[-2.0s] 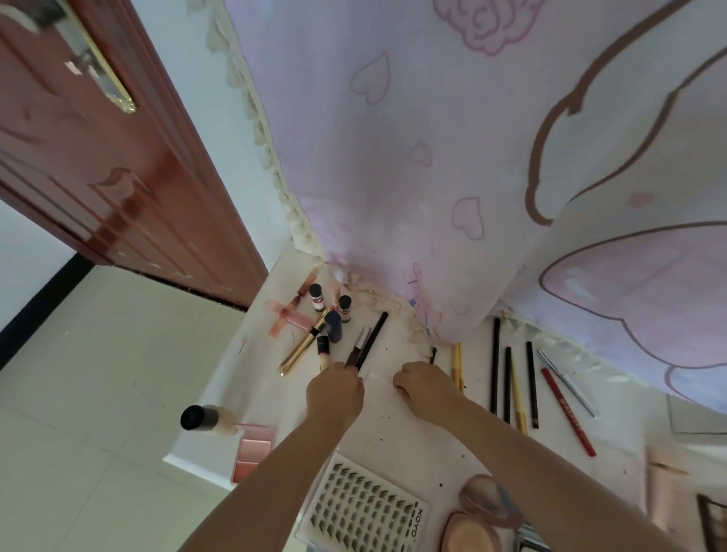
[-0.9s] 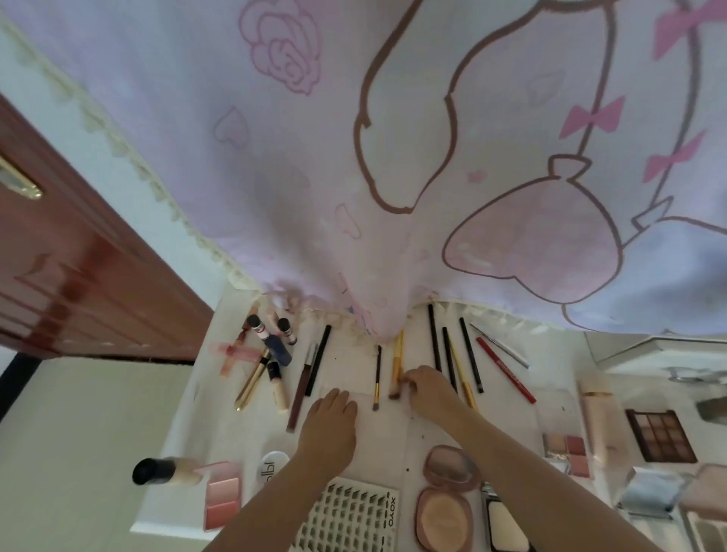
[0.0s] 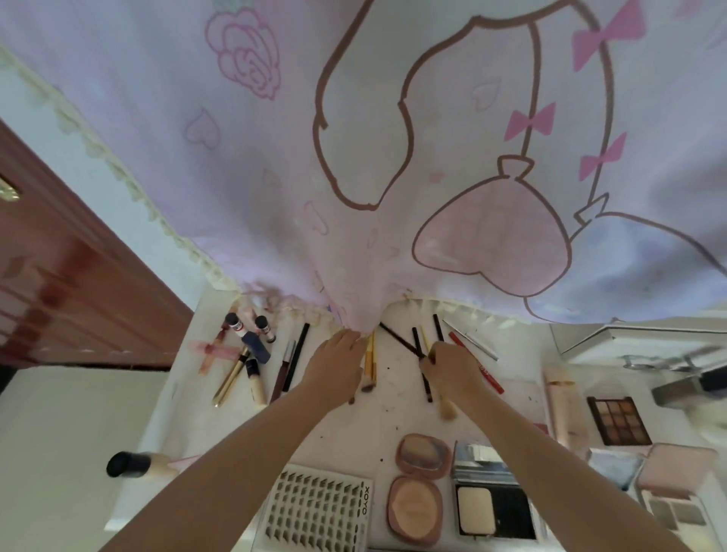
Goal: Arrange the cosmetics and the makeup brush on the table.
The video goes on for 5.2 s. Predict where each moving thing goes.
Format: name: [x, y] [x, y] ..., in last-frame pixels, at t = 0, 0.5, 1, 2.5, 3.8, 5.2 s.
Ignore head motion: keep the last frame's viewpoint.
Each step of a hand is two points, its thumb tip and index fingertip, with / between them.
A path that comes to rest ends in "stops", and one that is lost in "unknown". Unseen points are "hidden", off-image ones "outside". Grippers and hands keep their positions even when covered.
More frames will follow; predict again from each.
long black makeup pencil: [407, 344] [425, 345] [351, 346] [390, 380] [397, 398] [397, 398]
slim black eyeliner pencil: [423, 364] [423, 364] [423, 364] [423, 364] [451, 320] [448, 309]
left hand: [361, 360]/[367, 328] [404, 337]/[390, 330] [332, 352]/[323, 354] [391, 379]/[378, 386] [432, 332]/[427, 321] [391, 280]/[381, 290]
right hand: [424, 356]/[429, 368] [438, 350]/[453, 358] [480, 333]/[497, 341] [394, 336]/[384, 339] [477, 310]/[473, 320] [471, 318]/[472, 335]

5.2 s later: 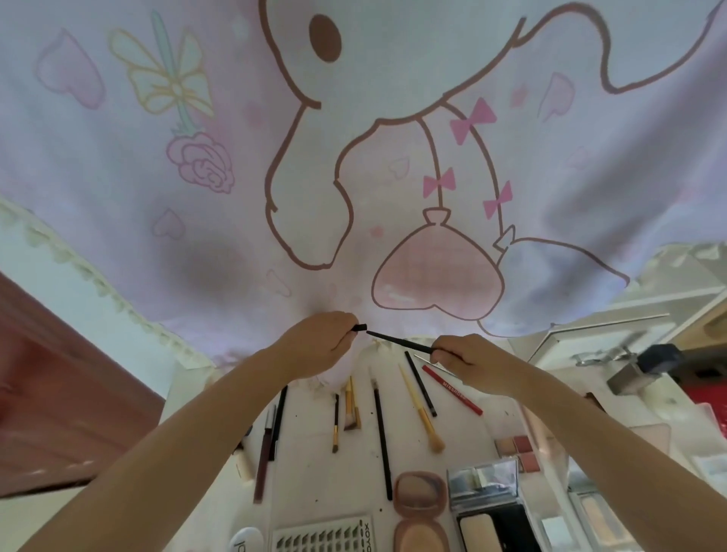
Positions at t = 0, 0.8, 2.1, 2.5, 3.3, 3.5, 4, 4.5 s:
slim black eyeliner pencil: [409, 344] [402, 375] [405, 424] stops
slim black eyeliner pencil: [420, 384] [420, 384] [420, 369] [409, 337] [432, 352] [427, 394] [426, 428] [430, 422]
left hand: [354, 327]/[348, 338] [371, 357]/[373, 357] [381, 373]/[391, 354] [387, 327]/[380, 328] [366, 343]/[369, 338] [374, 367]/[374, 363] [376, 369]/[388, 372] [387, 370]/[396, 376]
right hand: [430, 348]/[435, 363] [425, 379]/[423, 389] [433, 396]/[433, 401] [422, 340]/[432, 349] [442, 357]/[443, 376] [437, 407]/[444, 429] [425, 431]/[428, 436] [431, 425]/[437, 435]

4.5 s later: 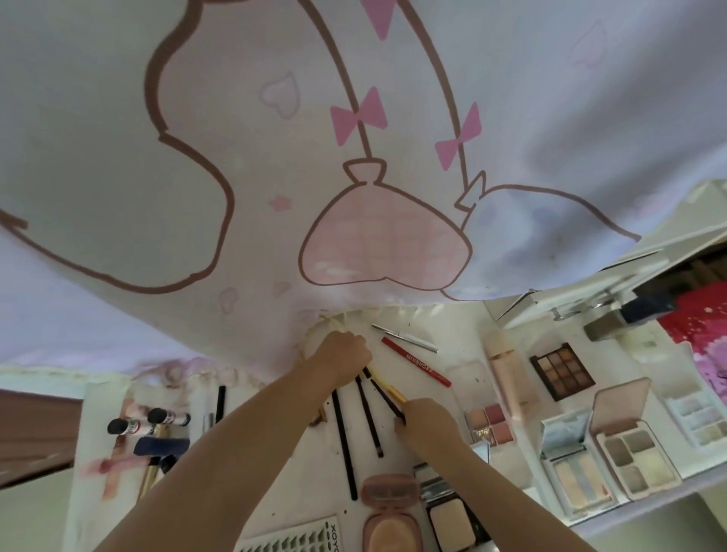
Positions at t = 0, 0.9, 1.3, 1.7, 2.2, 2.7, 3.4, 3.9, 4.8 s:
slim black eyeliner pencil: [393, 406] [391, 408] [386, 411] [382, 419] stops
red makeup pencil: [416, 362] [416, 362] [416, 362] [408, 355] [388, 366] [388, 402] [487, 322] [405, 389] [400, 391]
long yellow makeup brush: [390, 388] [401, 377] stops
left hand: [340, 351]/[353, 352] [341, 346]/[353, 347] [339, 353]/[353, 355] [337, 349]/[348, 346] [366, 342]/[362, 332] [356, 399]/[340, 431] [259, 369]/[239, 401] [348, 357]/[357, 351] [362, 362]/[365, 360]
right hand: [395, 407]/[403, 413] [390, 406]/[397, 414] [384, 412]/[389, 416] [417, 368]/[420, 358] [420, 361]/[409, 357] [410, 380]/[410, 365] [506, 317]/[511, 313] [415, 386]/[415, 389] [405, 393]/[406, 393]

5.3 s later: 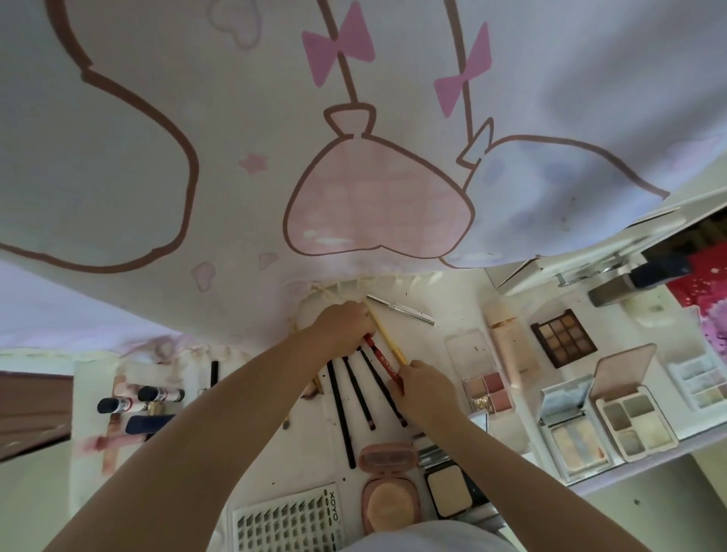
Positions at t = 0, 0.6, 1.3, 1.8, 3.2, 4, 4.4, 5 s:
red makeup pencil: [390, 370] [384, 398] stops
silver cosmetic pen: [401, 308] [393, 308] [308, 310] [307, 284] [101, 87] [169, 315] [218, 424] [150, 415]
left hand: [354, 332]/[369, 329] [349, 328]/[354, 324] [293, 276]/[312, 276] [287, 290]/[263, 288] outside [126, 331]/[135, 327] [219, 434]/[218, 423] [173, 484]/[172, 468]
right hand: [387, 370]/[398, 375] [413, 317]/[411, 304] [424, 299]/[415, 305] [339, 231]/[364, 288] outside/[161, 91] [213, 296]/[189, 316] [227, 410]/[223, 409] [155, 398]/[159, 389]

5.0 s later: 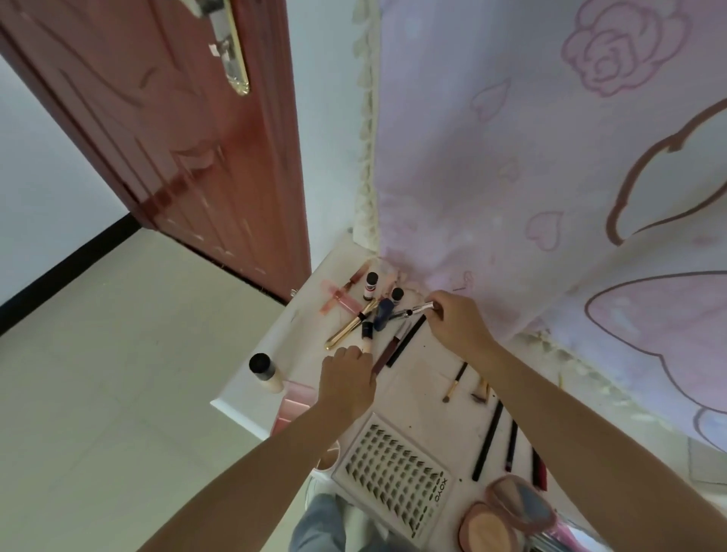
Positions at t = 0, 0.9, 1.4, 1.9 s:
silver cosmetic pen: [411, 312] [405, 309] [409, 299] [406, 295]
right hand: [427, 306]/[424, 302] [407, 307]/[400, 284] [412, 302]/[406, 290] [406, 301]/[405, 289]

